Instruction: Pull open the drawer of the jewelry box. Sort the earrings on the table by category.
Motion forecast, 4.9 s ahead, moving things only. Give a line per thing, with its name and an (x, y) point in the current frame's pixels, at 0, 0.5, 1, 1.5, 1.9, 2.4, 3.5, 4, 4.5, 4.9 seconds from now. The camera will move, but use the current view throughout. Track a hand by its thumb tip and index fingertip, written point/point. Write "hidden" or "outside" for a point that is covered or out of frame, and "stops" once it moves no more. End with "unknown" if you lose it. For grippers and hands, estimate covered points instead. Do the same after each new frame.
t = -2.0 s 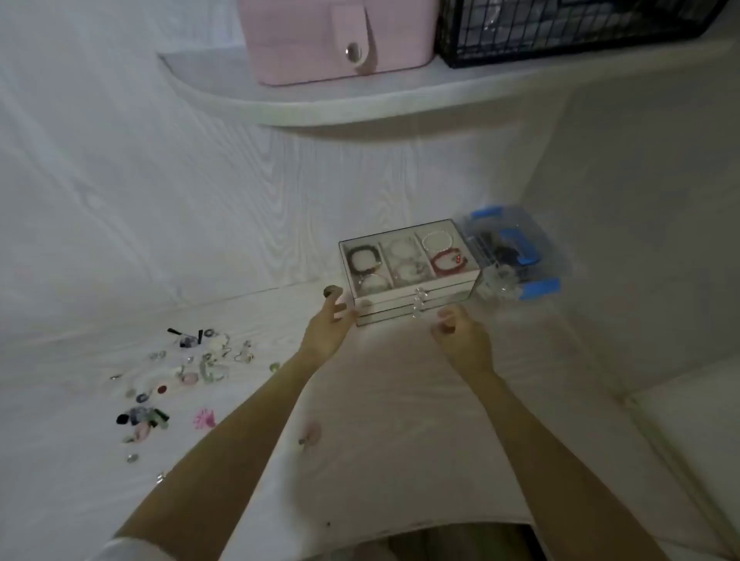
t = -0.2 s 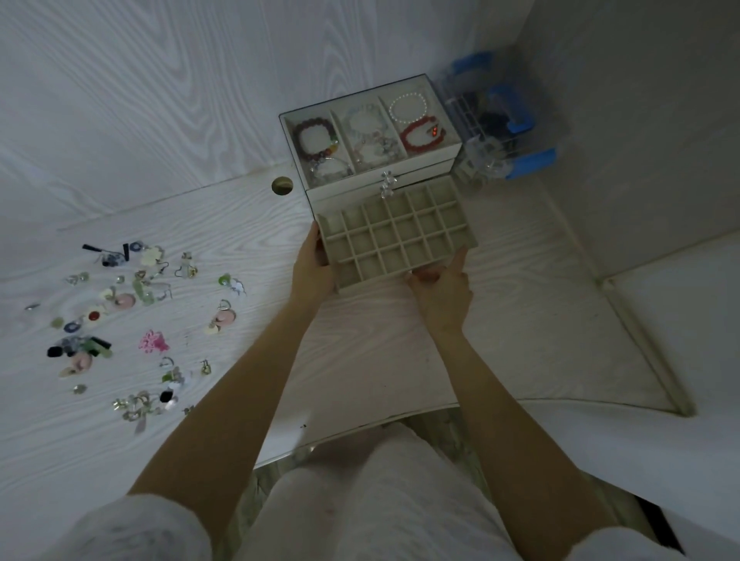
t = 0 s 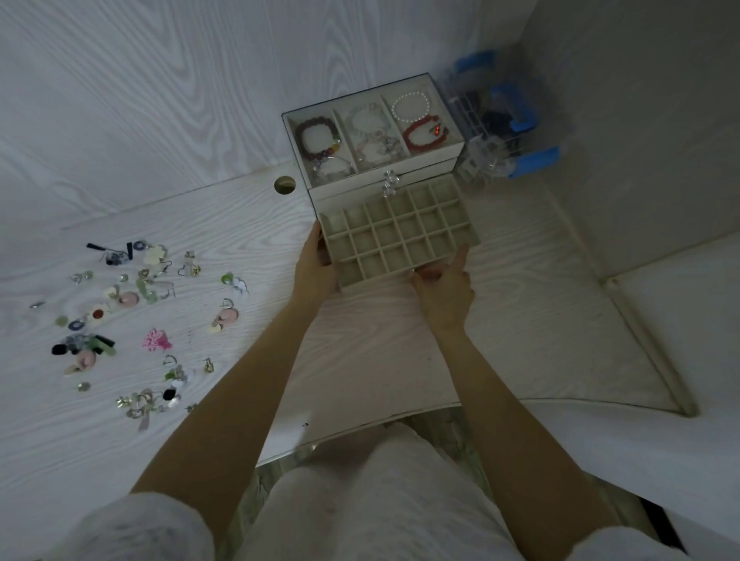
pink earring with cream petals: (276, 346) (276, 346) (276, 346) (249, 336) (281, 336) (344, 312) (353, 310) stops
pink earring with cream petals: (227, 317) (227, 317) (227, 317) (219, 317) (242, 335) (331, 313) hidden (350, 312) stops
green bead and pale flower earring: (234, 281) (234, 281) (234, 281) (234, 281) (234, 281) (234, 281) (234, 281) (247, 323) (330, 337) (423, 301)
green bead and pale flower earring: (175, 374) (175, 374) (175, 374) (175, 374) (175, 374) (175, 374) (175, 374) (179, 375) (246, 344) (401, 307)
left hand: (347, 259)/(339, 220) (337, 263)/(316, 231) (177, 404)/(173, 383) (224, 328)/(209, 309) (240, 343)/(234, 331) (327, 329)/(324, 306) (138, 354)/(127, 335) (186, 377)/(173, 373) (246, 342)/(245, 343) (401, 309)/(398, 306)
right hand: (412, 272)/(471, 245) (413, 271)/(465, 244) (308, 364)/(296, 343) (247, 349)/(245, 327) (284, 339)/(282, 326) (328, 324)/(349, 301) (249, 300)/(223, 274) (248, 323)/(247, 319) (313, 336)/(309, 335) (409, 307)/(418, 294)

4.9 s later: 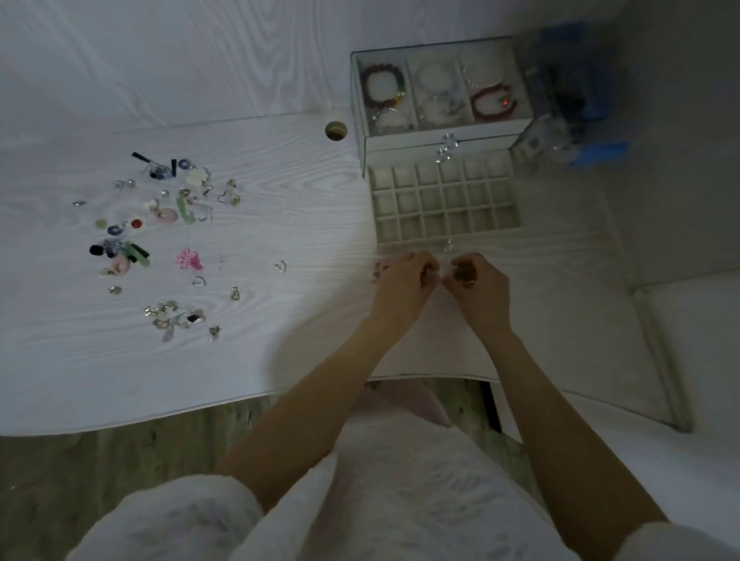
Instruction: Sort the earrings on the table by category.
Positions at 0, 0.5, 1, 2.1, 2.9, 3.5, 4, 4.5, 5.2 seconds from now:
green bead and pale flower earring: (456, 274) (449, 264) (436, 264) stops
silver heart earring: (280, 267) (280, 267) (280, 267) (298, 268) (350, 239) (333, 243) (345, 236) stops
silver heart earring: (199, 281) (199, 281) (199, 281) (205, 284) (332, 238) stops
bright pink flower earring: (192, 260) (192, 260) (192, 260) (192, 260) (192, 260) (192, 260) (195, 257) (197, 255) (256, 227)
left hand: (434, 276)/(431, 273) (424, 282)/(427, 253) (410, 277)/(424, 253) (209, 290)/(211, 284) (326, 245)/(329, 229) (253, 261)/(261, 249) (160, 265)/(156, 249) (186, 267)/(184, 254) (192, 260)/(184, 261)
right hand: (442, 277)/(452, 265) (468, 281)/(464, 252) (449, 282)/(444, 257) (293, 268)/(293, 267) (353, 238)/(353, 222) (325, 241)/(320, 228) (193, 267)/(193, 249) (208, 248)/(213, 252) (251, 231)/(252, 230)

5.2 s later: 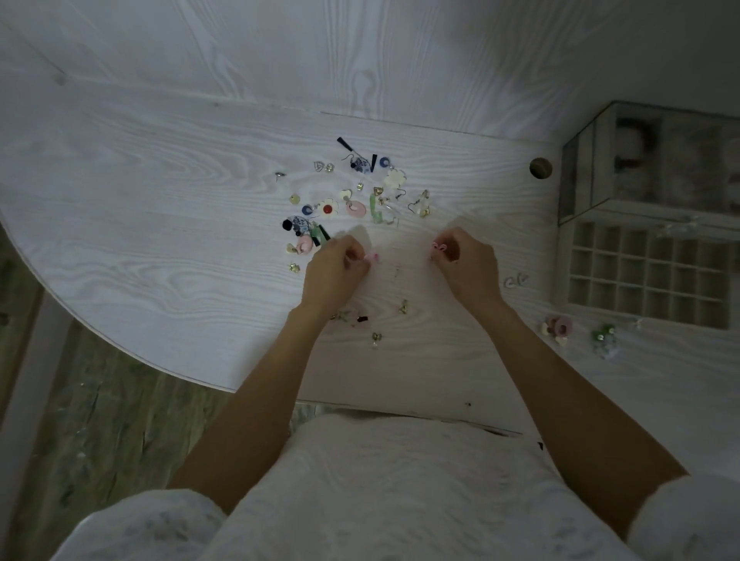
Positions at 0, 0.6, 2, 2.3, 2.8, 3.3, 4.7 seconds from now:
bright pink flower earring: (439, 246) (547, 366) (497, 317) stops
bright pink flower earring: (370, 257) (506, 348) (497, 307) stops
gold earring with black stone: (362, 318) (362, 318) hidden (350, 319) (346, 299) (354, 295) (354, 294)
left hand: (367, 260)/(359, 259) (509, 343)/(505, 338) (374, 325)/(372, 304) (335, 328)/(325, 304) (320, 314)/(308, 299) (312, 306)/(318, 290) (338, 278)/(334, 267)
right hand: (434, 249)/(435, 248) (543, 369)/(548, 354) (429, 330)/(421, 315) (367, 326)/(360, 325) (353, 303)/(343, 295) (381, 298)/(372, 292) (401, 229)/(397, 223)

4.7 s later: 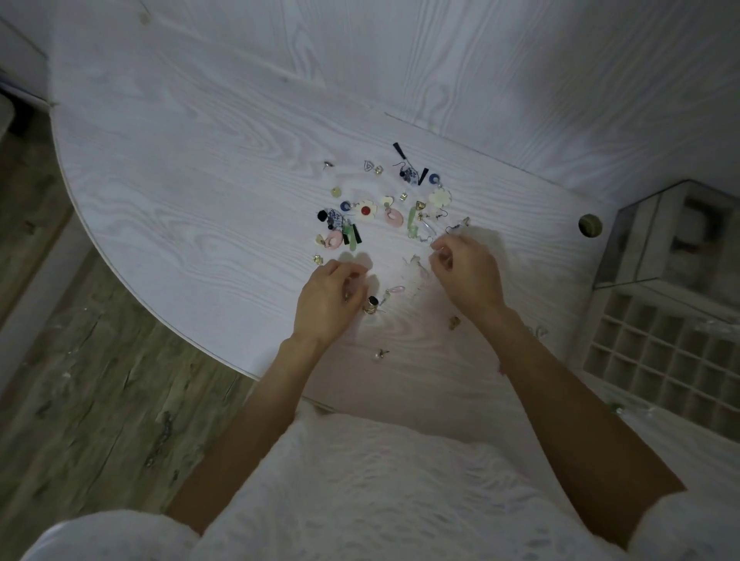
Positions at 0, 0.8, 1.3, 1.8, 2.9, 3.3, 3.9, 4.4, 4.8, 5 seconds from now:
wavy metal dangle earring: (453, 229) (471, 236) (479, 334) (526, 432) (499, 411) stops
wavy metal dangle earring: (429, 226) (422, 216) (423, 286) (492, 404) (489, 399) stops
pale crystal drop earring: (394, 290) (394, 290) (394, 290) (394, 290) (394, 290) (394, 289) (394, 286) (475, 349) (475, 369) (448, 363)
pale crystal drop earring: hidden hidden hidden (420, 263) (420, 263) (420, 263) (420, 259) (537, 418) (579, 466) (575, 460)
left hand: (361, 283)/(361, 271) (423, 217)/(419, 218) (418, 267)/(418, 270) (494, 412)/(503, 400) (467, 409)/(487, 383) (392, 323)/(392, 309) (391, 288)/(390, 289) (469, 348)/(472, 346) (478, 374)/(478, 363) (456, 372)/(456, 360)
right hand: (438, 253)/(435, 245) (471, 239)/(472, 240) (488, 325)/(489, 324) (531, 421)/(533, 419) (510, 423)/(511, 391) (465, 334)/(453, 319) (430, 272)/(422, 268) (539, 410)/(542, 408) (579, 460)/(582, 459) (577, 451)/(579, 447)

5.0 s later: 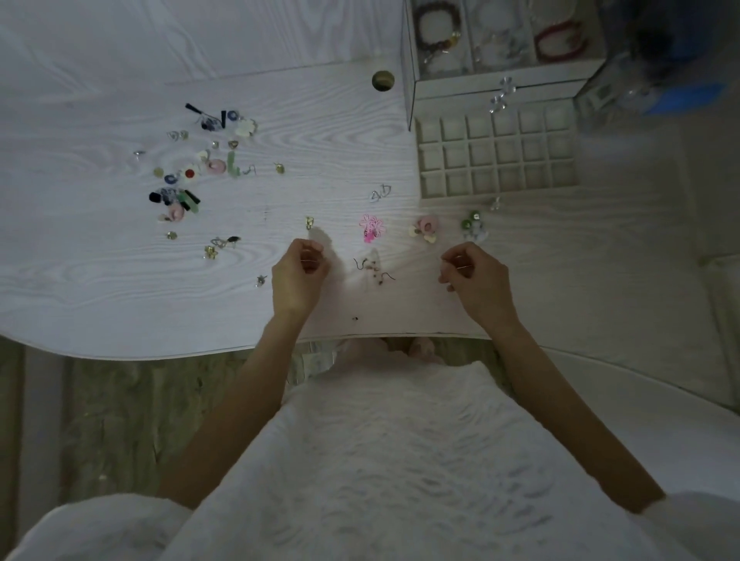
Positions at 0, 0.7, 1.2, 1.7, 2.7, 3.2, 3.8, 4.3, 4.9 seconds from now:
pale crystal drop earring: (317, 257) (288, 252) (259, 233) (251, 227) (248, 234) (227, 227) (413, 265) (424, 277) (422, 267)
pale crystal drop earring: (444, 272) (368, 260) (297, 226) (254, 226) (242, 229) (256, 209) (440, 267) (458, 274) (440, 266)
gold half-moon earring: hidden hidden hidden hidden (259, 236) (253, 214) stops
left hand: (326, 260)/(321, 250) (286, 256)/(281, 252) (257, 234)/(259, 229) (245, 229)/(249, 222) (250, 237)/(244, 232) (225, 230)/(223, 222) (412, 266)/(415, 262) (423, 287)/(420, 259) (421, 271)/(418, 257)
right hand: (445, 264)/(443, 260) (366, 259)/(367, 256) (307, 228)/(296, 226) (260, 232)/(262, 225) (254, 232)/(248, 229) (265, 215)/(267, 210) (434, 270)/(445, 258) (457, 285)/(460, 259) (442, 271)/(433, 251)

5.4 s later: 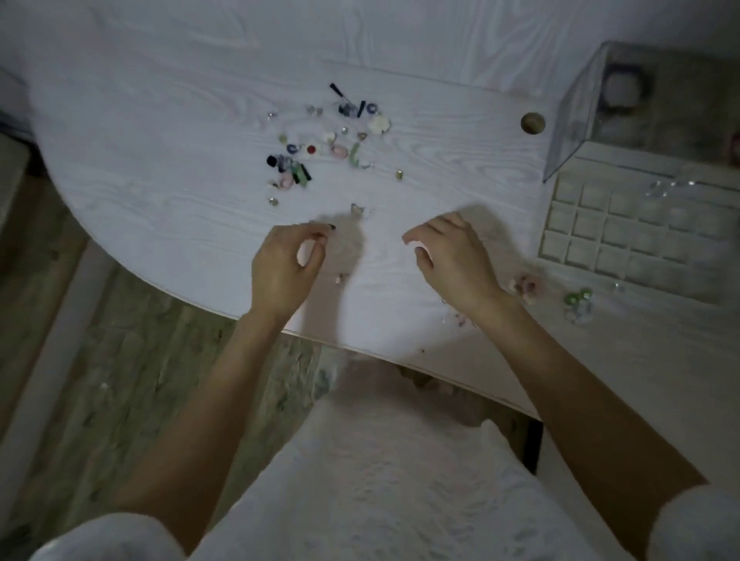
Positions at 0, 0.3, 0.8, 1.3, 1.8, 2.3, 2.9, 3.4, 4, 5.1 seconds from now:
pink oval earring with cream flower: (284, 180) (284, 180) (279, 178) (377, 224) (543, 341) (565, 346) (567, 349) hidden hidden (526, 331)
pink oval earring with cream flower: (339, 150) (339, 150) (334, 153) (424, 255) (581, 349) (604, 367) (599, 364) hidden hidden (538, 329)
long pale green earring: (354, 154) (354, 154) (354, 154) (354, 154) (354, 154) (354, 154) (354, 154) (354, 154) (354, 154) (414, 192)
long pale green earring: (299, 174) (299, 174) (299, 174) (299, 174) (299, 174) (299, 174) (299, 174) (299, 174) (299, 174) (331, 168)
left hand: (319, 238)/(325, 229) (285, 192)/(283, 174) (281, 179)/(283, 175) (377, 213)/(383, 221) (537, 339)/(541, 335) (556, 353)/(564, 327) (557, 356)/(563, 331) (550, 344)/(569, 327) (277, 222)/(272, 201) (325, 175)/(336, 154)
right hand: (425, 248)/(412, 238) (350, 159)/(346, 148) (339, 151)/(334, 144) (424, 248)/(420, 241) (581, 344)/(584, 339) (595, 371)/(608, 349) (584, 364)/(594, 342) (564, 356)/(560, 335) (358, 184)/(351, 165) (420, 184)/(414, 177)

